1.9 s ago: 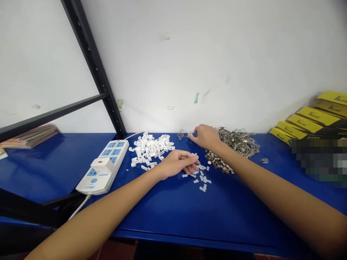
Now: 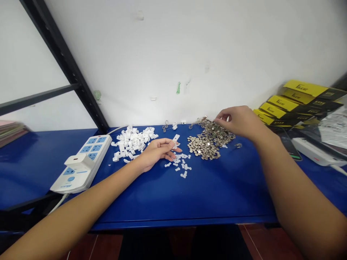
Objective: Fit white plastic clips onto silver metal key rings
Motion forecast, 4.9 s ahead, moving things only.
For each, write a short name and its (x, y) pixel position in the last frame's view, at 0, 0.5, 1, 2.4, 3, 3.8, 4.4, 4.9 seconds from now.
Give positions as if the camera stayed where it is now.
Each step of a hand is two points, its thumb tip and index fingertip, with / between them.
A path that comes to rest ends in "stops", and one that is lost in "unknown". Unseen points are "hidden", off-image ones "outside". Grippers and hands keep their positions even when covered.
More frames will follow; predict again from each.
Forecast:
white plastic clip: (176, 139) (177, 141) (177, 142) (170, 134) stops
silver metal key ring: hidden hidden (217, 123) (178, 140) (178, 140) (174, 146) stops
left hand: (177, 143)/(178, 146) (178, 144)/(178, 149) (178, 144)/(179, 149) (171, 137)/(174, 140) stops
right hand: (215, 119)/(216, 121) (217, 136)/(210, 135) (215, 125)/(215, 127) (180, 133)/(179, 138) (180, 132)/(180, 139) (179, 147)/(178, 150) (174, 154)/(175, 151) (172, 154)/(175, 156)

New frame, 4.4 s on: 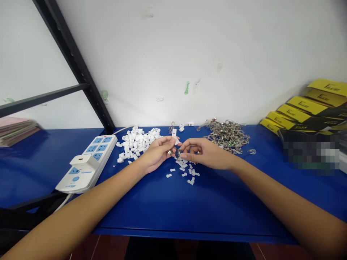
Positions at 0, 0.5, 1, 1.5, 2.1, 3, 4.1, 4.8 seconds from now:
silver metal key ring: (178, 152) (178, 150) (180, 148) (178, 143) (177, 141) (178, 152) (178, 150) (173, 154)
left hand: (178, 139)/(180, 142) (180, 140)/(181, 143) (179, 139)/(181, 142) (175, 135)/(177, 137) (176, 134)/(172, 138) (184, 143)/(180, 140) (180, 143)/(180, 139) (180, 142)/(180, 146)
right hand: (181, 158)/(182, 154) (179, 157)/(182, 159) (178, 155)/(184, 159) (180, 148)/(185, 154) (184, 146)/(185, 149) (178, 154)/(182, 154) (180, 145)/(182, 148) (183, 164)/(182, 163)

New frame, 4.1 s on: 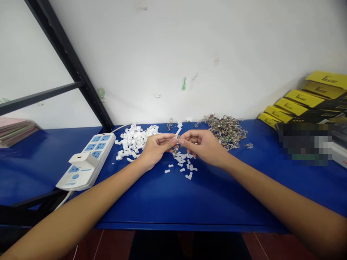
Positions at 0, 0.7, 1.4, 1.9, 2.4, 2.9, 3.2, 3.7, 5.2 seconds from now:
silver metal key ring: (176, 147) (171, 151) (173, 154) stops
small silver button cell: hidden hidden hidden (194, 146) (179, 140) (177, 142) stops
left hand: (178, 140)/(178, 137) (178, 139)/(177, 143) (178, 143)/(179, 145) stops
right hand: (177, 142)/(180, 145) (181, 160)/(180, 159) (197, 144)/(199, 144) (195, 147)/(198, 148) (181, 141)/(181, 145) (180, 144)/(178, 146) (187, 135)/(186, 137) (191, 151)/(195, 150) (192, 144)/(192, 146)

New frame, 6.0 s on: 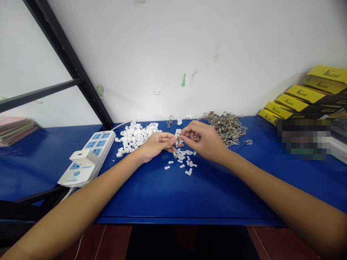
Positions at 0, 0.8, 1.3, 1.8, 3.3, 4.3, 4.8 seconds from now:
white plastic clip: (178, 135) (174, 134) (175, 132) (179, 138) (179, 142) (179, 142) (182, 147)
silver metal key ring: (173, 150) (171, 150) hidden hidden hidden hidden (181, 159)
small flat white plastic tab: hidden hidden hidden hidden (189, 149) (184, 141) (181, 142)
left hand: (179, 139)/(180, 142) (177, 136)/(176, 140) (178, 135)/(176, 140) (179, 141)/(179, 143) (181, 143)/(181, 141) (183, 146)/(182, 143) (185, 152)/(186, 147)
right hand: (182, 136)/(182, 138) (182, 142)/(174, 143) (178, 143)/(174, 128) (181, 140)/(176, 138) (189, 149)/(192, 150) (190, 144)/(188, 145) (188, 140)/(181, 144)

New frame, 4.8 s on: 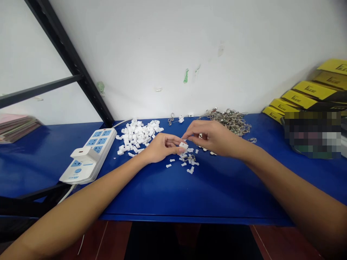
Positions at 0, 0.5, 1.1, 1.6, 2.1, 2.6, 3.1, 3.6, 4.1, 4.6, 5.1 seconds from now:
white plastic clip: (183, 145) (183, 144) (183, 145) (181, 140) (179, 136) (179, 137) (179, 136) (186, 124) (180, 120) stops
silver metal key ring: (183, 157) (182, 155) (180, 155) (180, 152) (178, 146) (180, 148) (178, 146) (178, 128) (172, 122) stops
small flat white plastic tab: (183, 140) (182, 141) (181, 140) (182, 137) (179, 132) hidden hidden hidden hidden hidden hidden
white plastic clip: hidden hidden hidden hidden hidden hidden hidden hidden hidden (152, 137) (159, 134)
left hand: (187, 150)/(187, 145) (184, 146)/(188, 141) (184, 146)/(189, 144) (183, 143)/(187, 138) (180, 138)/(184, 133) (181, 139)/(184, 133) (181, 138)/(184, 133) (180, 137)/(183, 135) (187, 146)/(186, 150) (190, 155)/(188, 160) (190, 153)/(187, 159)
right hand: (190, 138)/(183, 142) (190, 139)/(182, 144) (189, 141)/(182, 143) (187, 137)/(184, 139) (188, 135)/(179, 136) (187, 135)/(179, 136) (184, 137)/(178, 133) (184, 126)/(188, 124) (178, 123)/(185, 124) (153, 141)/(154, 137) (162, 139)/(161, 139)

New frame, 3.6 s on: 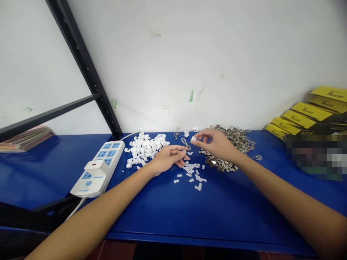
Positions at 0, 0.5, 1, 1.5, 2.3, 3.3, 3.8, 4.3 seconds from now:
white plastic clip: (194, 139) (187, 135) stops
silver metal key ring: (185, 143) (179, 136) stops
white plastic clip: hidden hidden (160, 150) (167, 148) (186, 145) stops
left hand: (189, 152)/(190, 150) (196, 162)/(194, 165) (199, 171)/(197, 176) (199, 169)/(196, 175) (190, 148)/(190, 154) stops
right hand: (192, 141)/(195, 139) (185, 138)/(191, 138) (161, 155)/(162, 151) (170, 153)/(168, 153) (261, 120)/(256, 117) (323, 143)/(316, 139) (333, 144)/(326, 138) (332, 156)/(320, 152)

